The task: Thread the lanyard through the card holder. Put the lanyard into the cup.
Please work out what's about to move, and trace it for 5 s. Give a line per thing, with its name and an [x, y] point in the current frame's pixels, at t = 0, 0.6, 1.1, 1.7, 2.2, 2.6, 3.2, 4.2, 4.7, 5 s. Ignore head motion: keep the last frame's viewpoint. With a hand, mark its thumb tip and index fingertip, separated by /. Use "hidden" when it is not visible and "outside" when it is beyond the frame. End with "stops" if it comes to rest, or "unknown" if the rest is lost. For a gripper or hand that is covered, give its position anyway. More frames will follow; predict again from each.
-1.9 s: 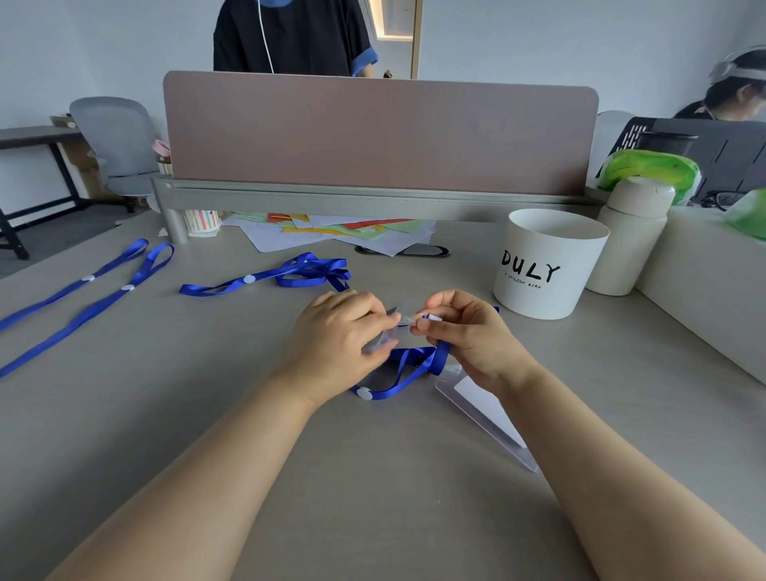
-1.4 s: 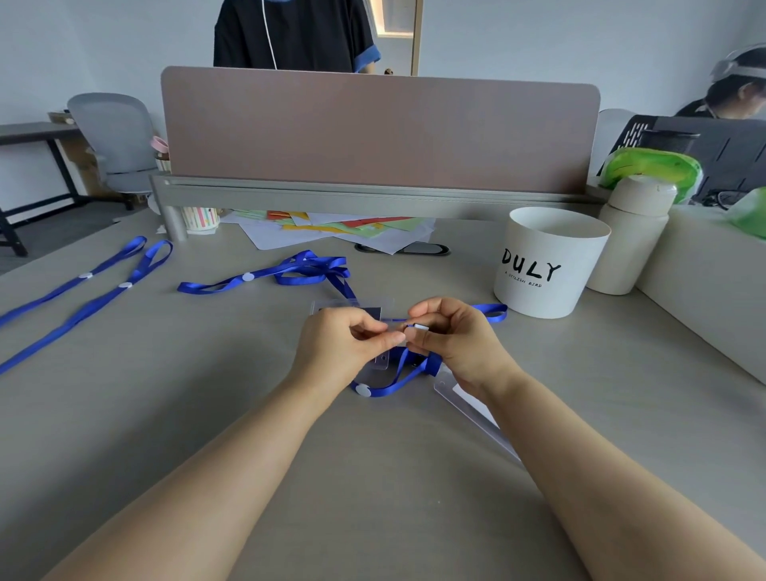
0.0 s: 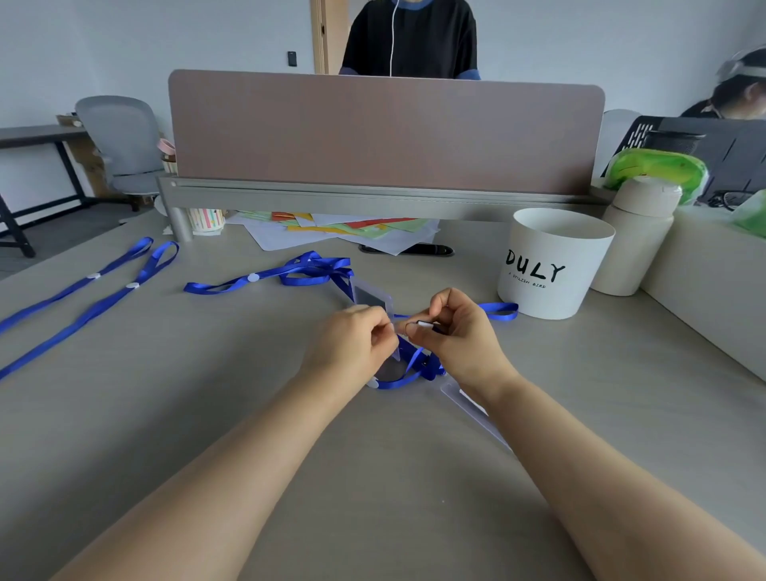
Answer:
clear card holder with navy card: [375, 309] [374, 326] [367, 341] [387, 360] [361, 283] [389, 270] [459, 275] [398, 274] [273, 308] [260, 322]
blue lanyard: [413, 365] [400, 358] [410, 360] [457, 278] [413, 253] [451, 265] [546, 208] hidden hidden hidden
blue lanyard: [279, 271] [279, 271] [279, 271] [279, 271] [279, 271] [279, 271] [279, 271] [279, 271] [320, 271] [279, 270]
left hand: [382, 324]/[382, 332] [380, 323]/[378, 331] [380, 323]/[376, 318] [458, 319]/[467, 312] [416, 212]/[422, 238] [430, 216]/[453, 228] [495, 216]/[479, 239] [408, 223]/[401, 237] [281, 261]/[272, 272] [274, 270]/[262, 290]
right hand: [409, 329]/[430, 320] [410, 323]/[431, 313] [411, 322]/[431, 309] [484, 219]/[485, 188] [487, 247]/[480, 234] [439, 309]/[435, 305] [563, 183]/[556, 187] [471, 228]/[462, 229] [343, 306]/[354, 294] [319, 286]/[318, 269]

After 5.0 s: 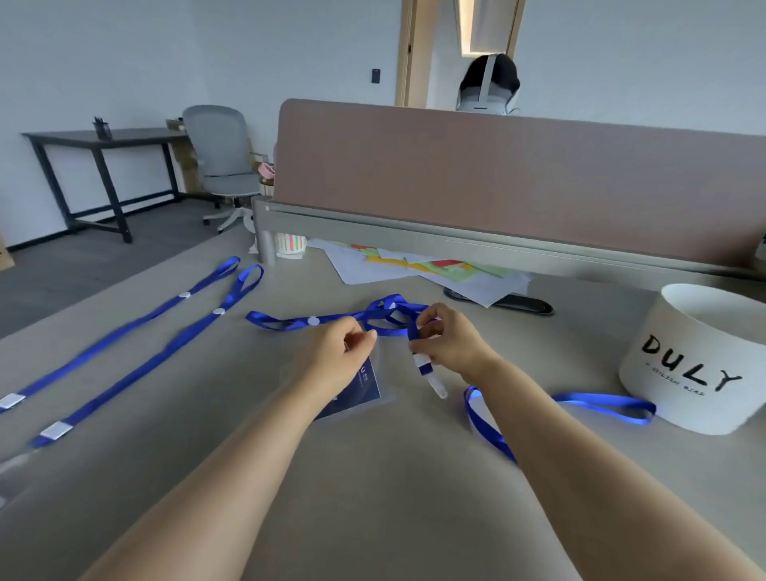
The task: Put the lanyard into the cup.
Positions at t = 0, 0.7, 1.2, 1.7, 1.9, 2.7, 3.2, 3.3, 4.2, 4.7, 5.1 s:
clear card holder with navy card: [349, 388] [372, 411] [362, 396] [372, 386] [372, 388] [366, 381] [362, 389] [363, 391] [367, 388] [364, 396] [363, 395]
blue lanyard: [365, 316] [366, 328] [385, 336] [397, 341] [404, 347] [389, 335] [382, 338] [383, 342] [383, 347] [386, 351] [396, 348]
left hand: [370, 329]/[356, 351] [413, 367]/[396, 375] [406, 390]/[376, 373] [403, 376]/[382, 365] [402, 378]/[384, 366] [408, 368]/[387, 355] [397, 362]/[382, 360] [397, 366]/[385, 364] [383, 354]/[387, 358] [380, 360]/[380, 367] [385, 362]/[379, 367]
right hand: [412, 347]/[414, 328] [433, 342]/[429, 324] [418, 358]/[418, 330] [411, 364]/[418, 352] [411, 361]/[420, 350] [409, 359]/[409, 347] [398, 369]/[404, 352] [398, 368]/[402, 352] [390, 364]/[393, 351] stops

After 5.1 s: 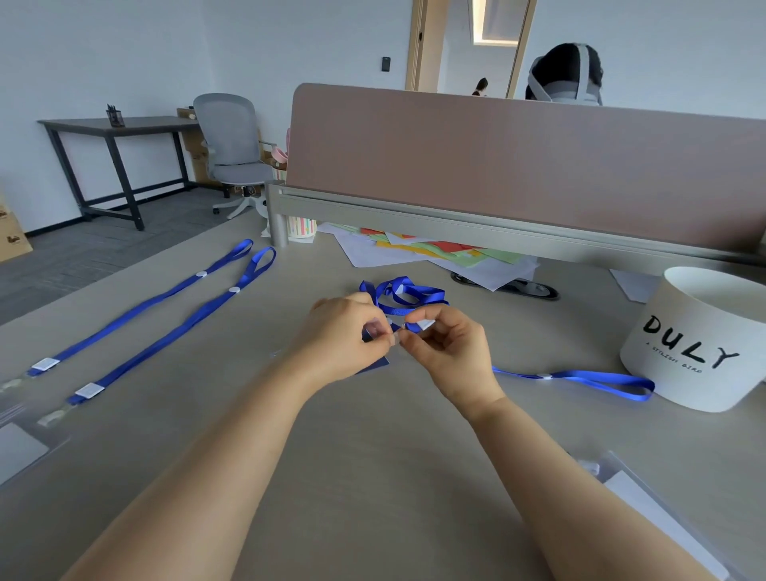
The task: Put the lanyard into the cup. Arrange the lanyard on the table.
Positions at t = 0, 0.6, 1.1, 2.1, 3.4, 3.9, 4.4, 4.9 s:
clear card holder with navy card: [373, 363] [251, 434] [88, 514] [100, 520] [128, 497] [161, 475] hidden hidden
blue lanyard: [405, 323] [370, 314] [288, 349] [269, 291] [264, 266] [282, 328] [274, 323] [265, 354]
left hand: [395, 333]/[389, 338] [335, 364]/[328, 371] [197, 427]/[202, 422] [240, 326]/[245, 347] [293, 285]/[278, 269] [268, 283]/[269, 279] [284, 259]/[285, 260] [282, 300]/[283, 290]
right hand: [399, 335]/[403, 321] [381, 298]/[379, 277] [306, 318]/[300, 308] [296, 239]/[274, 245] [312, 213]/[298, 222] [287, 268]/[287, 271] [291, 247]/[286, 253] [287, 275]/[296, 268]

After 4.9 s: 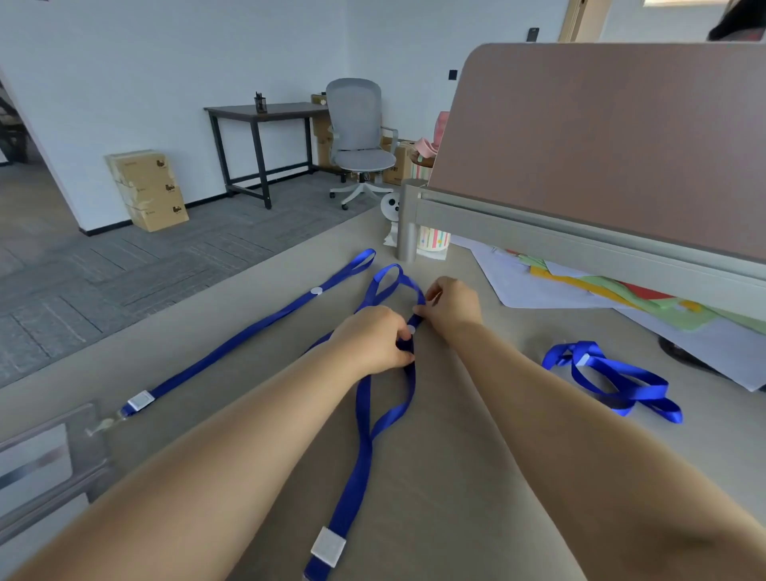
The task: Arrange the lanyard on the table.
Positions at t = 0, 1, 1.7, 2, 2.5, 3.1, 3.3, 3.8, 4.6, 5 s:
blue lanyard: [378, 413] [373, 422] [349, 407] [357, 394] [363, 384] [376, 373] [377, 373] [375, 374] [363, 401] [361, 381]
left hand: [411, 350]/[411, 331] [363, 549]/[318, 488] [243, 513]/[242, 478] [331, 435]/[315, 409] [328, 438]/[337, 423] [368, 382]/[351, 387] [366, 390]/[364, 364] [367, 396]/[375, 336] [370, 381]/[374, 407] [360, 362]/[356, 378]
right hand: [416, 307]/[428, 300] [422, 367]/[402, 342] [416, 352]/[407, 341] [415, 342]/[408, 339] [420, 327]/[413, 330] [414, 330]/[400, 325] [414, 329]/[399, 325] [413, 330]/[400, 326] [414, 331]/[402, 328] [414, 332]/[408, 331]

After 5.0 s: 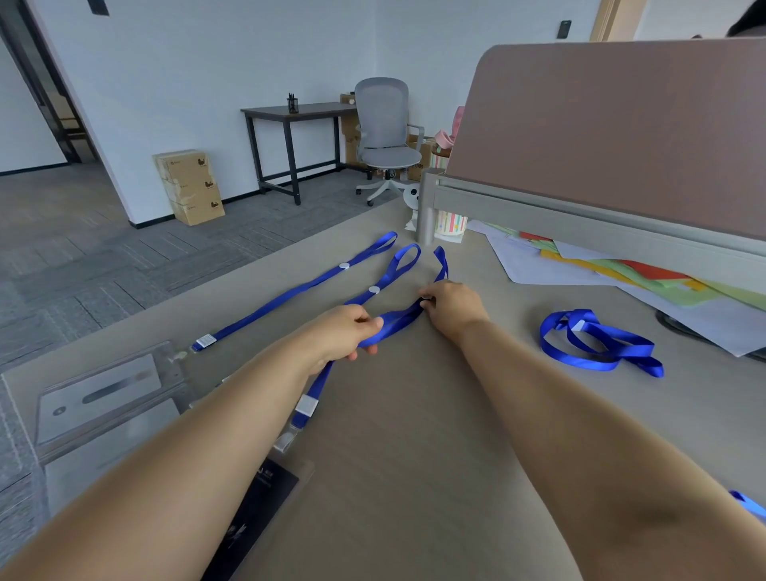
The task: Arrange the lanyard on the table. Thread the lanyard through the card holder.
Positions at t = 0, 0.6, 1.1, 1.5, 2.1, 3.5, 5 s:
clear card holder with navy card: [249, 521] [244, 518] [242, 518] [242, 518] [209, 511] [142, 563] hidden
blue lanyard: [381, 332] [377, 339] [381, 333] [374, 336] [370, 351] stops
blue lanyard: [749, 503] [749, 503] [749, 503] [749, 503] [749, 503] [749, 503] outside
left hand: [380, 315]/[377, 329] [369, 349]/[357, 361] [360, 346]/[360, 346] [344, 345]/[341, 337] [247, 504]/[275, 442] [510, 517]/[519, 510] outside
right hand: [428, 299]/[423, 300] [427, 298]/[422, 299] [427, 296]/[425, 294] [421, 304]/[411, 299] [342, 414]/[319, 384] [600, 523]/[567, 501] outside

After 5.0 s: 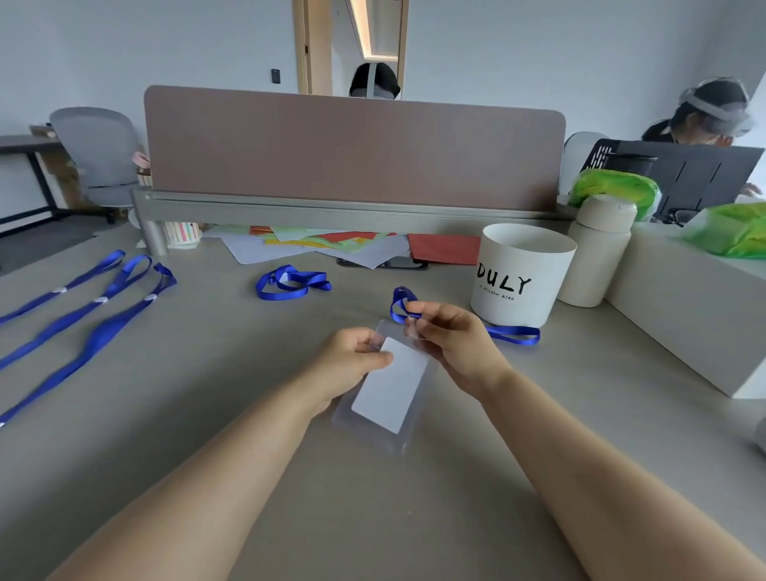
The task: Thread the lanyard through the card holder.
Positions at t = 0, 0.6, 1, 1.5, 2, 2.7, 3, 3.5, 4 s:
clear card holder with white card: [389, 386] [384, 337] [364, 318] [378, 329] [388, 347] [372, 321] [380, 320] [372, 322] [374, 321]
blue lanyard: [461, 321] [523, 340] [509, 338] [492, 315] [491, 326] stops
left hand: [390, 355]/[395, 351] [375, 329]/[384, 318] [367, 333]/[384, 339] [376, 347]/[389, 352] [399, 339]/[398, 334] [396, 329]/[398, 347] [388, 332]/[395, 338] [389, 339]/[399, 344] [385, 332]/[383, 353]
right hand: [415, 323]/[406, 309] [423, 321]/[430, 283] [425, 322]/[432, 315] [429, 335]/[438, 309] [414, 336]/[421, 313] [406, 334]/[417, 309] [404, 335]/[423, 315] [404, 341]/[425, 324] [401, 341]/[418, 324]

